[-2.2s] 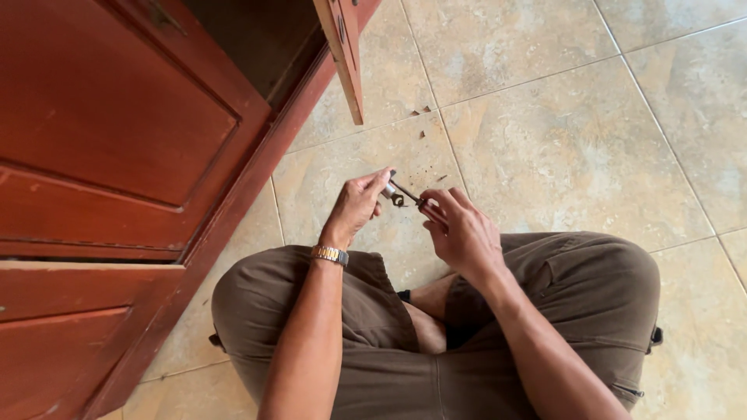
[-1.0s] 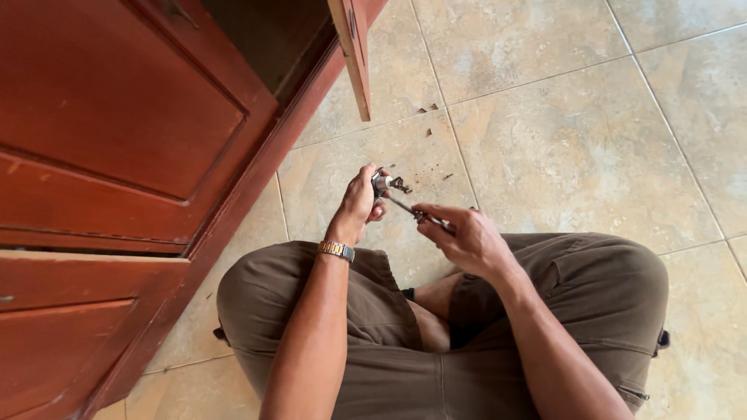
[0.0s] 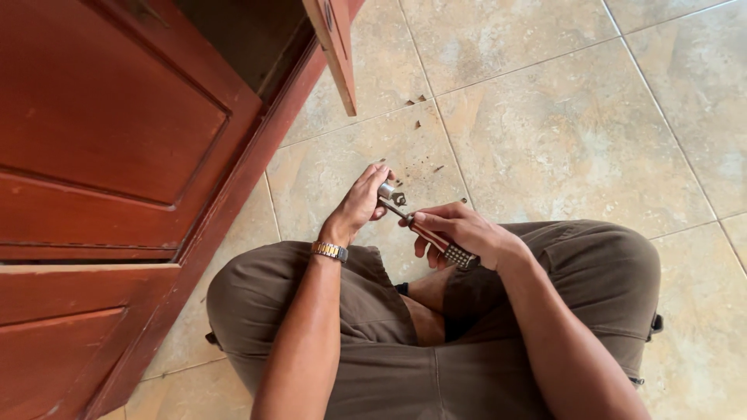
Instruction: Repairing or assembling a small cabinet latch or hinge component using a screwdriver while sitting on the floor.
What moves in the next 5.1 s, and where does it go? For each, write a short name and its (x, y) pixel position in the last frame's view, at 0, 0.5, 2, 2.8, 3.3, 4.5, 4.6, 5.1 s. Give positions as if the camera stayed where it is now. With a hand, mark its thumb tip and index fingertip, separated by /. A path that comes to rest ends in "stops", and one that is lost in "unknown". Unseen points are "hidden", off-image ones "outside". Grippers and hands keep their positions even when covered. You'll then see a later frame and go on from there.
screwdriver with stars-and-stripes handle: (432, 237) (426, 223) (433, 242) (416, 218) (422, 217) (426, 233) stops
silver lock cylinder with dark square base and key: (386, 191) (372, 186) (387, 193) (388, 194) (392, 197) (397, 191) (398, 193) (414, 195)
dark metal lock back plate: (371, 191) (367, 195) hidden hidden hidden (390, 198) (390, 199) (397, 195)
left hand: (383, 169)/(393, 182) (361, 170)/(372, 181) (384, 174)/(392, 187) (384, 175)/(388, 183) (388, 176)/(389, 186) (393, 177)/(400, 182) (395, 176)/(401, 182) (391, 171)/(394, 183)
right hand: (418, 213)/(406, 229) (413, 236)/(410, 209) (413, 226)/(399, 214) (402, 227)/(405, 207) (404, 219)/(408, 209) (414, 213)/(415, 202) (420, 212)/(420, 200) (415, 203)/(416, 190)

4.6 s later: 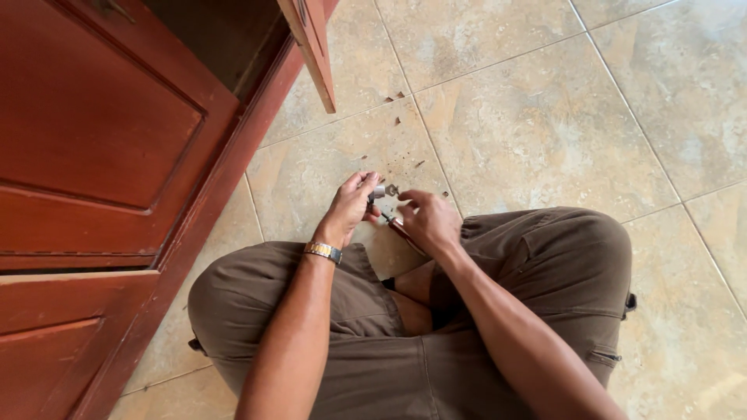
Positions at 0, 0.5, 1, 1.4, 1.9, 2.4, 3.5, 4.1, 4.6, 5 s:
silver lock cylinder with dark square base and key: (378, 191) (394, 192) (402, 181) (409, 178) (412, 182) (410, 190) (411, 184) (409, 183) (411, 190) (414, 191)
dark metal lock back plate: (371, 197) (377, 193) (384, 188) (389, 181) (393, 187) (386, 192) (389, 194) (391, 191) (384, 194) (392, 191)
left hand: (374, 174)/(381, 180) (371, 169)/(374, 182) (416, 192)/(412, 169) (422, 187)/(412, 163) (423, 189)/(415, 167) (424, 201)/(417, 177) (415, 189)/(409, 163) (421, 184)/(403, 166) (425, 200)/(413, 172) (435, 204)/(423, 175)
right hand: (401, 209)/(400, 198) (395, 200)/(396, 187) (415, 191)/(408, 179) (415, 184)/(404, 176) (414, 185)/(407, 178) (414, 197)/(404, 183) (406, 194)/(395, 185) (403, 194)/(402, 192) (405, 206)/(391, 193) (423, 207)/(397, 202)

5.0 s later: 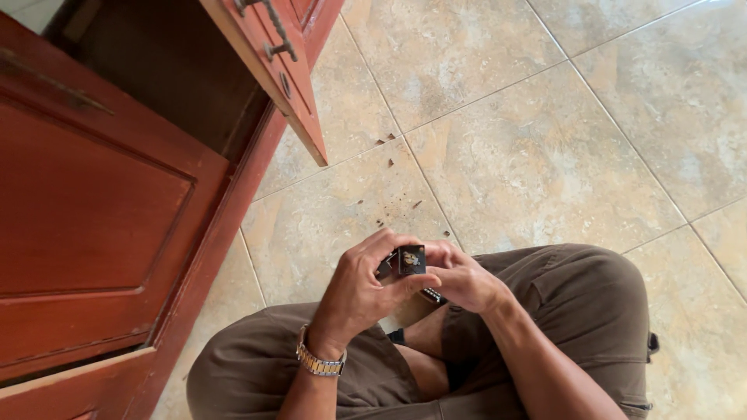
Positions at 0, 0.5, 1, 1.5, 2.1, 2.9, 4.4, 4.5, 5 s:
silver lock cylinder with dark square base and key: (411, 260) (399, 250) (411, 279) (425, 313) (487, 232) (435, 223) (366, 217) stops
dark metal lock back plate: (386, 266) (370, 263) (381, 289) (389, 329) (404, 282) (415, 250) (377, 240) stops
left hand: (437, 282)/(420, 244) (422, 266)/(407, 235) (425, 298)/(423, 265) (414, 332)/(436, 284) (377, 253)/(376, 235) (411, 224)/(410, 212) (347, 190)/(360, 208) (347, 190)/(359, 208) (347, 186)/(355, 201)
right hand: (423, 277)/(392, 269) (415, 269)/(405, 265) (434, 301)/(428, 290) (449, 323)/(439, 345) (487, 259)/(471, 273) (444, 238)/(431, 246) (375, 215)/(379, 223) (375, 213)/(378, 222) (381, 216)/(375, 241)

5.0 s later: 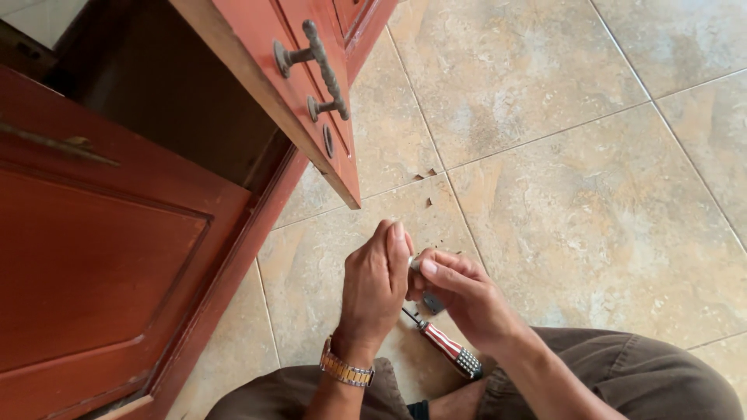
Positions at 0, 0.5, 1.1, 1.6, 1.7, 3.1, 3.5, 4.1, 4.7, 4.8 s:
silver lock cylinder with dark square base and key: (413, 264) (415, 263) (432, 247) (436, 269) (431, 269) (429, 272) (405, 284) (416, 284) (427, 285) (431, 285)
left hand: (397, 228)/(402, 241) (402, 225)/(418, 256) (463, 257)/(432, 229) (465, 277)/(435, 239) (461, 271)/(434, 243) (447, 287)/(440, 263) (422, 263)/(410, 279) (400, 226)/(401, 257) (448, 308)/(433, 269) (448, 306)/(436, 268)
right hand: (430, 261)/(420, 288) (423, 272)/(426, 269) (455, 245)/(442, 255) (450, 268)/(442, 249) (449, 266)/(439, 251) (454, 276)/(429, 281) (407, 314)/(398, 327) (409, 292)/(415, 304) (432, 296)/(419, 304) (432, 295)/(422, 299)

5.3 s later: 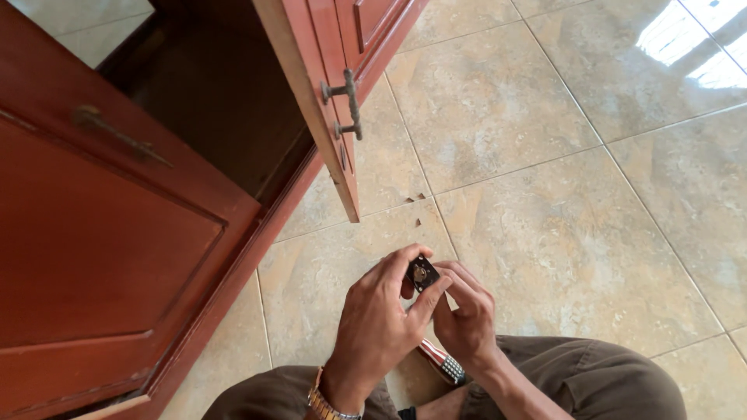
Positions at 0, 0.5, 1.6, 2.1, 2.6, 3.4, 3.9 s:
silver lock cylinder with dark square base and key: (423, 274) (430, 287) (428, 277) (438, 286) (431, 280) (445, 287) (428, 277)
left hand: (448, 283)/(424, 256) (452, 306)/(441, 263) (454, 294)/(430, 258) (457, 312)/(444, 260) (450, 300)/(430, 254) (462, 306)/(453, 261) (448, 290)/(422, 259)
right hand: (435, 284)/(429, 273) (447, 283)/(424, 274) (431, 287)/(423, 277) (437, 285)/(427, 273) (429, 292)/(407, 287) (439, 281)/(416, 283) (425, 290)/(414, 281)

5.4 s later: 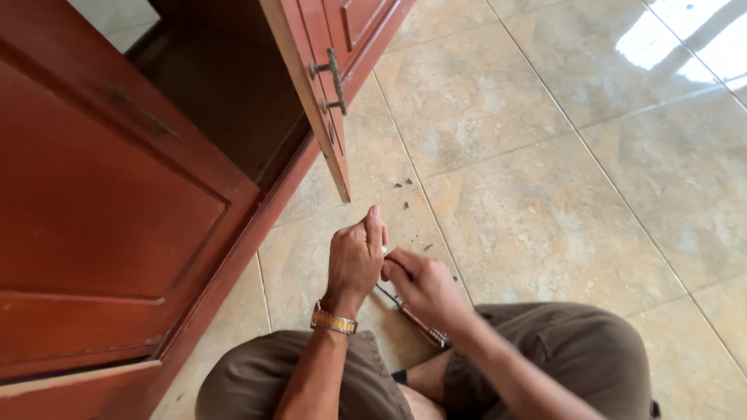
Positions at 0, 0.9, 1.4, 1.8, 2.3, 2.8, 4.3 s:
silver lock cylinder with dark square base and key: (384, 251) hidden hidden hidden (409, 263) (427, 255) (400, 262)
red wooden cabinet door with lock hole: (313, 82) (313, 82) (313, 82) (313, 82) (313, 82) (313, 82) (258, 8)
left hand: (377, 210)/(384, 241) (377, 230)/(380, 260) (386, 237)/(387, 268) (385, 239)/(386, 274) (311, 254)/(307, 237) (282, 241)/(247, 220) (291, 146)/(258, 141)
right hand: (388, 263)/(391, 273) (384, 290)/(385, 298) (391, 289)/(393, 303) (388, 298)/(391, 306) (418, 276)/(408, 282) (426, 271)/(423, 287) (407, 272)/(400, 283)

